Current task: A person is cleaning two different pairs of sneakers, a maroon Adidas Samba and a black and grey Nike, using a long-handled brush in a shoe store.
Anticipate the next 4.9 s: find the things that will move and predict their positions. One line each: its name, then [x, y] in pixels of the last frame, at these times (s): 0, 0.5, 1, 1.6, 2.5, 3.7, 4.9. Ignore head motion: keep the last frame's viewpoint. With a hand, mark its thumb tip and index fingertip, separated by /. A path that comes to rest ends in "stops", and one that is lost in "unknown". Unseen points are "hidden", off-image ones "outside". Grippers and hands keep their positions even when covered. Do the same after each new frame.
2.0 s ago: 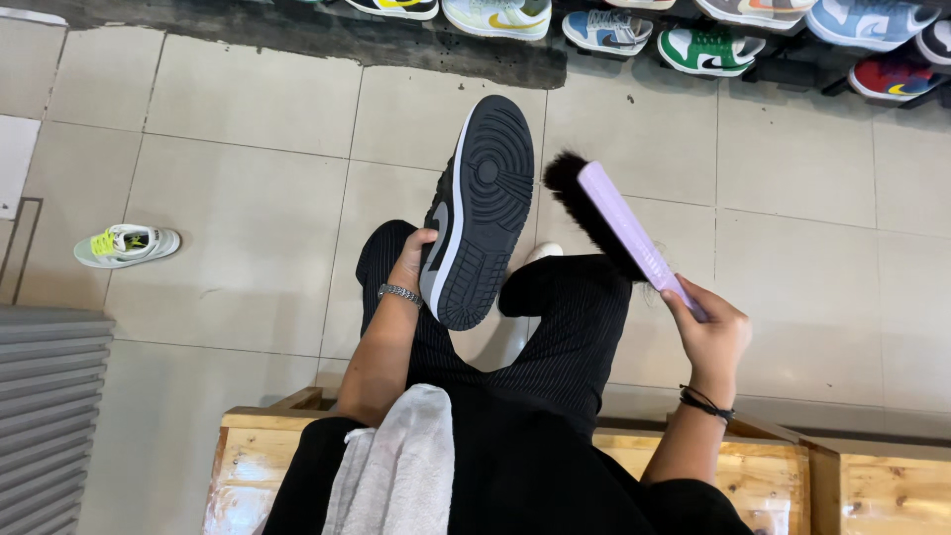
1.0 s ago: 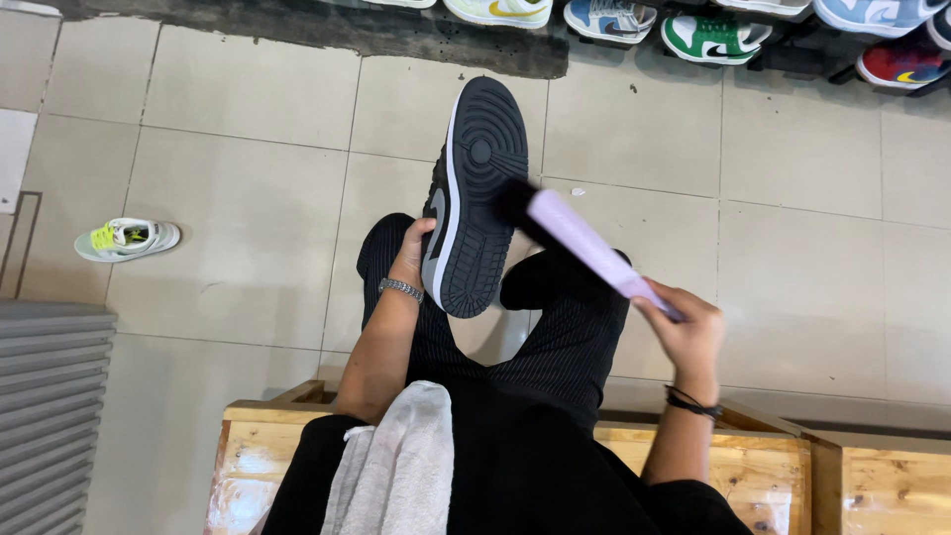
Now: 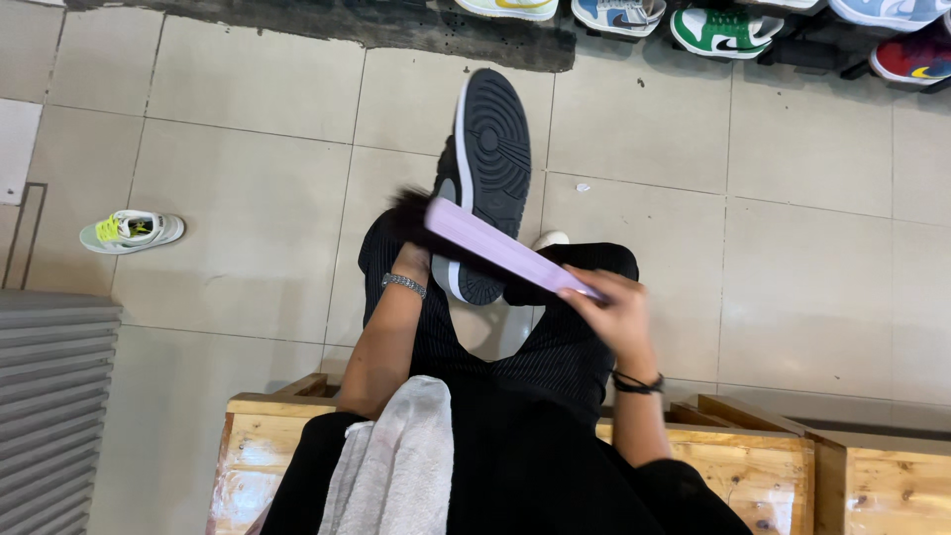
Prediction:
black and grey Nike sneaker: [484, 181] [464, 178] [467, 175] [471, 176] [480, 175] [459, 171] [472, 205]
lilac long-handled brush with black bristles: [490, 248] [601, 251] [447, 238] [506, 260] [467, 256] [591, 272] [542, 214]
left hand: [443, 214]/[453, 218] [434, 208]/[453, 201] [421, 195]/[436, 192] [443, 203]/[460, 214] [452, 202]/[449, 210] [440, 201]/[453, 190] [478, 252]/[476, 202]
right hand: [560, 302]/[567, 283] [647, 318]/[660, 304] [535, 292]/[540, 270] [566, 321]/[575, 301] [549, 311]/[552, 290] [631, 346]/[634, 332] [579, 300]/[580, 283]

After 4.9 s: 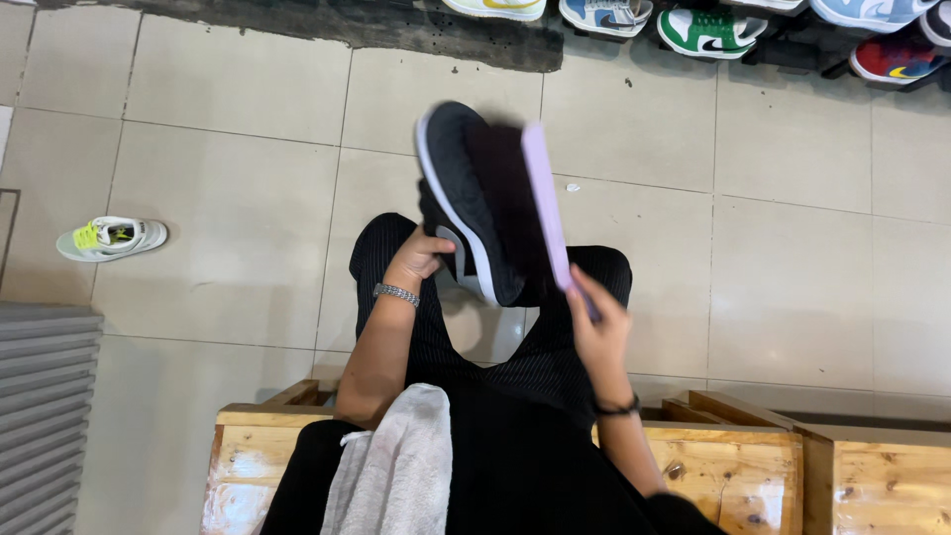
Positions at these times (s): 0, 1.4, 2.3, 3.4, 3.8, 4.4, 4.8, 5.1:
black and grey Nike sneaker: [464, 204] [421, 180] [426, 168] [453, 184] [445, 183] [461, 216] [437, 197] [453, 210]
lilac long-handled brush with black bristles: [535, 213] [546, 268] [543, 297] [523, 228] [489, 174] [476, 91] [541, 260] [533, 161]
left hand: [471, 251]/[468, 201] [426, 225]/[428, 192] [428, 209]/[432, 188] [456, 226]/[451, 192] [452, 227]/[436, 182] [461, 252]/[454, 200] [436, 246]/[432, 197] [448, 256]/[447, 200]
right hand: [573, 299]/[574, 281] [576, 344]/[577, 329] [587, 369]/[590, 354] [564, 308]/[566, 292] [548, 267]/[550, 253] [543, 212]/[547, 192] [573, 334]/[575, 318] [569, 258]/[571, 243]

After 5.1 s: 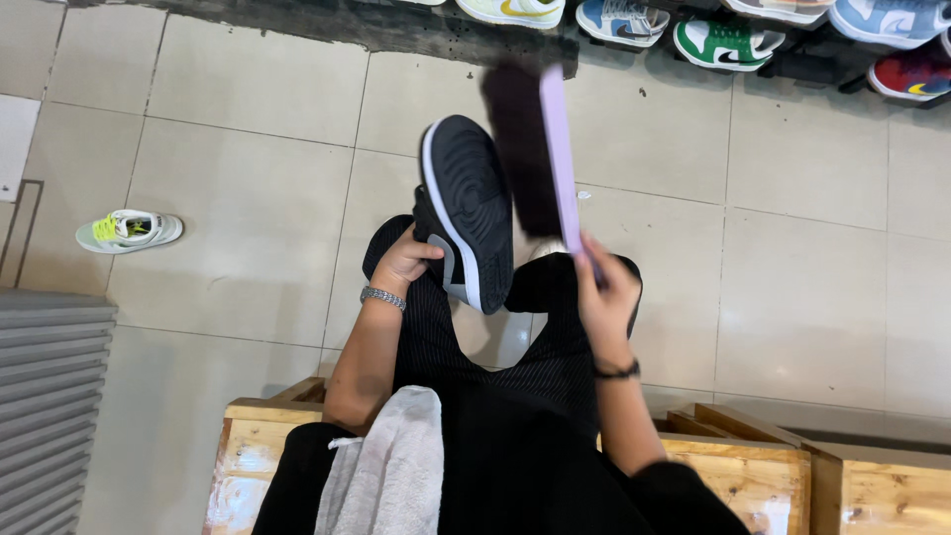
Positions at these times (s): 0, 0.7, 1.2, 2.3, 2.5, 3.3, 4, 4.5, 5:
black and grey Nike sneaker: [465, 213] [452, 201] [427, 194] [445, 181] [446, 184] [453, 186] [415, 174] [430, 181] [428, 174]
lilac long-handled brush with black bristles: [547, 166] [548, 261] [510, 213] [537, 315] [515, 248] [541, 259] [544, 300] [475, 195] [527, 257]
left hand: [459, 258]/[460, 203] [449, 249]/[449, 201] [432, 239]/[432, 192] [442, 227]/[443, 198] [449, 229]/[443, 202] [451, 231]/[449, 200] [410, 213]/[424, 184] [435, 215]/[436, 191] [429, 212]/[430, 186]
right hand: [579, 264]/[582, 248] [583, 336]/[582, 321] [552, 291]/[551, 277] [575, 386]/[577, 368] [558, 325]/[559, 307] [572, 340]/[575, 324] [580, 369]/[583, 355] [537, 286]/[541, 270] [568, 337]/[571, 323]

